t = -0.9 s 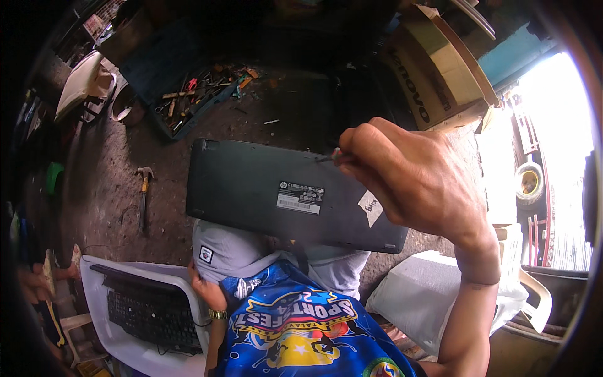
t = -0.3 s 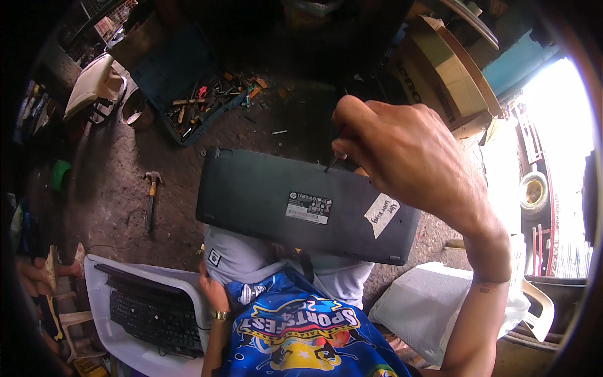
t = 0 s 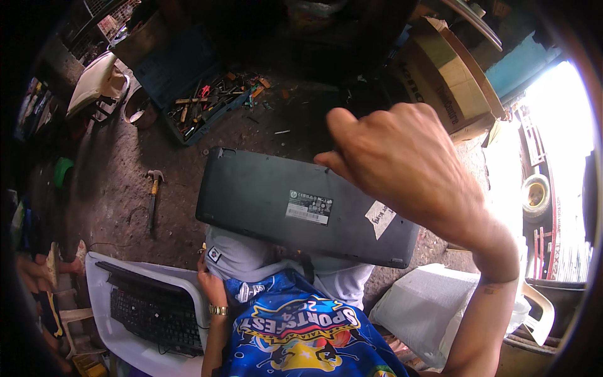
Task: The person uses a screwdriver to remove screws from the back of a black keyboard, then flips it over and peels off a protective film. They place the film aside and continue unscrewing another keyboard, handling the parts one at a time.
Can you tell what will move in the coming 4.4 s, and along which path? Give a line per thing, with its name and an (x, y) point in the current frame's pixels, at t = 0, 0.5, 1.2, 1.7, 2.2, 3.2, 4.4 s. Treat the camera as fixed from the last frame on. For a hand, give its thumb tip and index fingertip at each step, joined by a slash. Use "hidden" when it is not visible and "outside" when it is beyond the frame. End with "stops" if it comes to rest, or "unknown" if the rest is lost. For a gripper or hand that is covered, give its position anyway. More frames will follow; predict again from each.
small red-handled screwdriver: (330, 167) (333, 169) (332, 165) (324, 167) (327, 164) (338, 161) (345, 161)
silver vape device: hidden hidden (172, 273) hidden hidden (240, 140) (306, 323)
left hand: (212, 261)/(208, 254) (226, 292)/(206, 279) (218, 286)/(188, 228) outside outside (255, 137)/(260, 126) (314, 288)/(344, 255)
right hand: (337, 154)/(356, 139) (333, 165)/(339, 142) (339, 151)/(349, 134) (327, 185)/(341, 158) (338, 163)/(348, 149) (343, 174)/(357, 151) (347, 169)/(364, 148)

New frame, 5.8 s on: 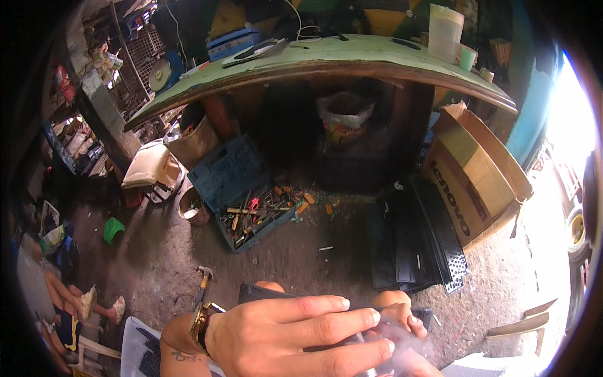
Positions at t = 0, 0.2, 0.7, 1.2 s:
silver vape device: (360, 352) (368, 307) (266, 40) (268, 41)
left hand: (374, 360)/(381, 374) (378, 302)/(408, 286) (277, 34)/(266, 37) (271, 30)/(265, 36)
right hand: (366, 332)/(392, 314) (362, 323)/(387, 299) (365, 320)/(382, 297) (363, 317)/(385, 287)

